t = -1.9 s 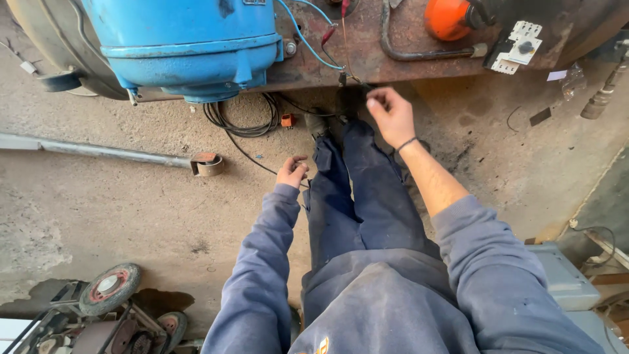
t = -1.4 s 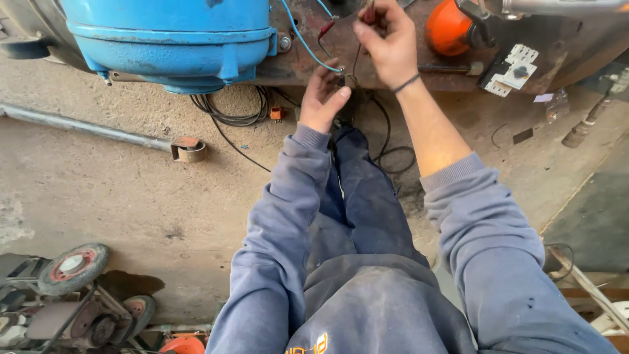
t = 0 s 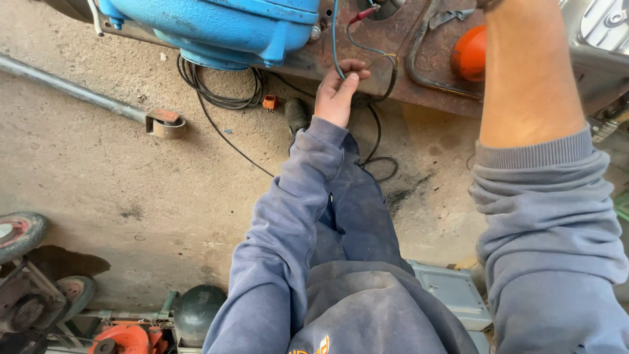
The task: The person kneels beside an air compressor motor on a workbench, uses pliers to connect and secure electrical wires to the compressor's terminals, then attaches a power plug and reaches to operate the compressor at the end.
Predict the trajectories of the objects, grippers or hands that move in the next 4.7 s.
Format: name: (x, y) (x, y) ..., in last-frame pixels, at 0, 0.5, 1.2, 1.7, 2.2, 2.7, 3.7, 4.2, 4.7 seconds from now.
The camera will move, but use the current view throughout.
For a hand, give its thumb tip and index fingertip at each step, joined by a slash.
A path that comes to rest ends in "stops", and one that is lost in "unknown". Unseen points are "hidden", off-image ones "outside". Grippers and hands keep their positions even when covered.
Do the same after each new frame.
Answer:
black power cable with stripped wires: (391, 84) (391, 84) (391, 84) (391, 84) (412, 110) (486, 178) (583, 167) (502, 132) (522, 102)
left hand: (355, 75)/(359, 64) (359, 80)/(362, 69) (304, 105)/(309, 96) (297, 144)/(296, 140) (381, 113)/(376, 107) (427, 160)/(432, 155) (453, 140)/(453, 132) (440, 112)/(440, 106) (401, 113)/(401, 106)

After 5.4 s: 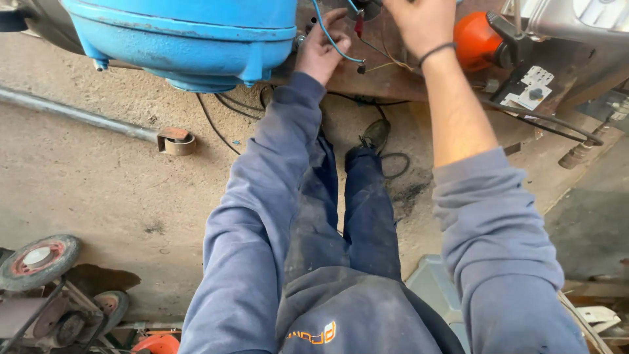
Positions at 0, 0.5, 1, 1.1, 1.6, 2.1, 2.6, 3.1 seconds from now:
red alligator clip on blue lead: (359, 25) (359, 25) (359, 25) (359, 25) (359, 25) (377, 8) hidden hidden
left hand: (347, 43)/(340, 13) (355, 31)/(356, 13) (346, 31)/(349, 18) (344, 29)/(347, 17) (309, 102)/(313, 93) (333, 9)/outside (334, 5)/(340, 3) (334, 1)/outside

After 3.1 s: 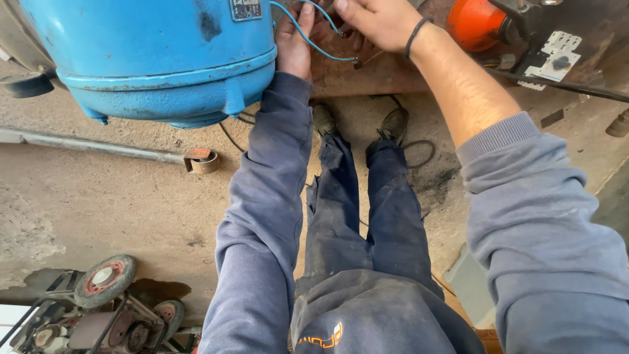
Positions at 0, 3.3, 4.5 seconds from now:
left hand: (308, 9)/outside (374, 27)/(346, 48) (314, 48)/(296, 8)
right hand: (334, 19)/(336, 12) outside (327, 46)/(325, 39)

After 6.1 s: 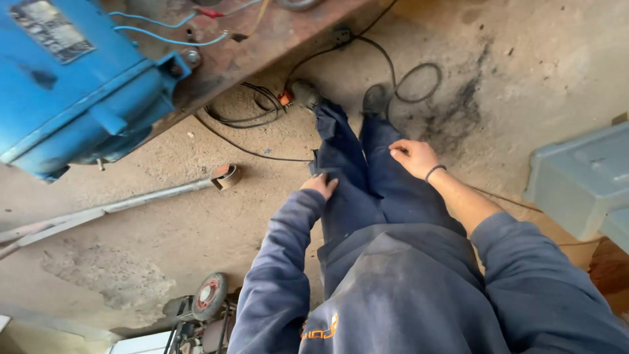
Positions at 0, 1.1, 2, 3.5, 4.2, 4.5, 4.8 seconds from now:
orange power plug: (285, 97) (285, 97) (299, 88) (351, 60) (385, 80) (392, 82) (399, 84)
blue extension socket: (341, 37) (341, 37) (395, 35) (374, 31) (414, 60) (413, 67) (413, 72)
left hand: (338, 179)/(327, 174) (298, 107)/(284, 91) (302, 93)/(295, 81) (353, 66)/(341, 47) (379, 83)/(375, 57) (384, 85)/(377, 54) (390, 86)/(385, 54)
right hand: (392, 152)/(392, 148) (376, 65)/(379, 52) (380, 73)/(382, 75) (367, 41)/(378, 21) (420, 73)/(416, 43) (422, 82)/(417, 49) (422, 86)/(417, 52)

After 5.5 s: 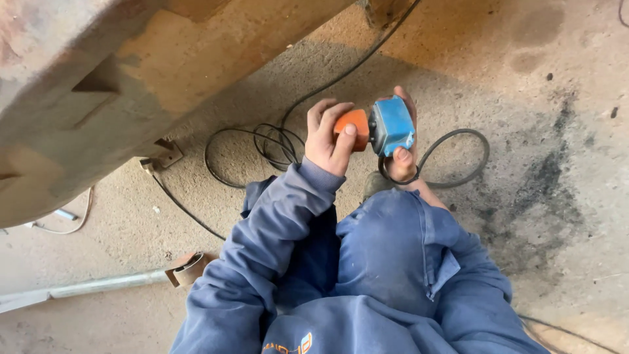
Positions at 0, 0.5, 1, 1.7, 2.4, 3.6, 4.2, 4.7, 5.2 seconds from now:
orange power plug: (353, 130) (357, 138) (373, 116) (350, 97) hidden hidden hidden hidden hidden
blue extension socket: (392, 125) (382, 140) (401, 95) (392, 60) stops
left hand: (356, 130)/(348, 104) (352, 133)/(354, 113) (392, 125)/(357, 88) (293, 234)/(291, 217) outside outside unknown
right hand: (401, 149)/(401, 90) (383, 167)/(398, 103) (409, 101)/(381, 95) (469, 246)/(462, 244) outside outside unknown

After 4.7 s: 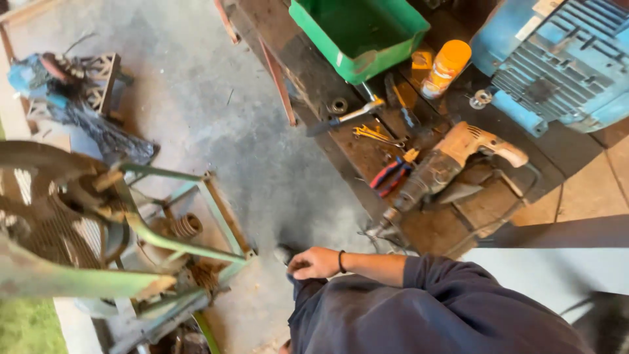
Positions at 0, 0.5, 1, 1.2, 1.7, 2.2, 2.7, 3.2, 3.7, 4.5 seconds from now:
dark flexible sheet: hidden hidden hidden hidden outside (130, 243) outside outside outside outside
left hand: (280, 336)/(279, 332) (201, 186)/(205, 188) (204, 159)/(204, 164) (201, 127)/(204, 130) (201, 140)/(203, 143) (155, 217)/(158, 218) (259, 345)/(266, 338) outside outside outside
right hand: (300, 272)/(294, 266) (301, 9)/(303, 4) outside outside outside (126, 203)/(127, 210) outside outside outside outside

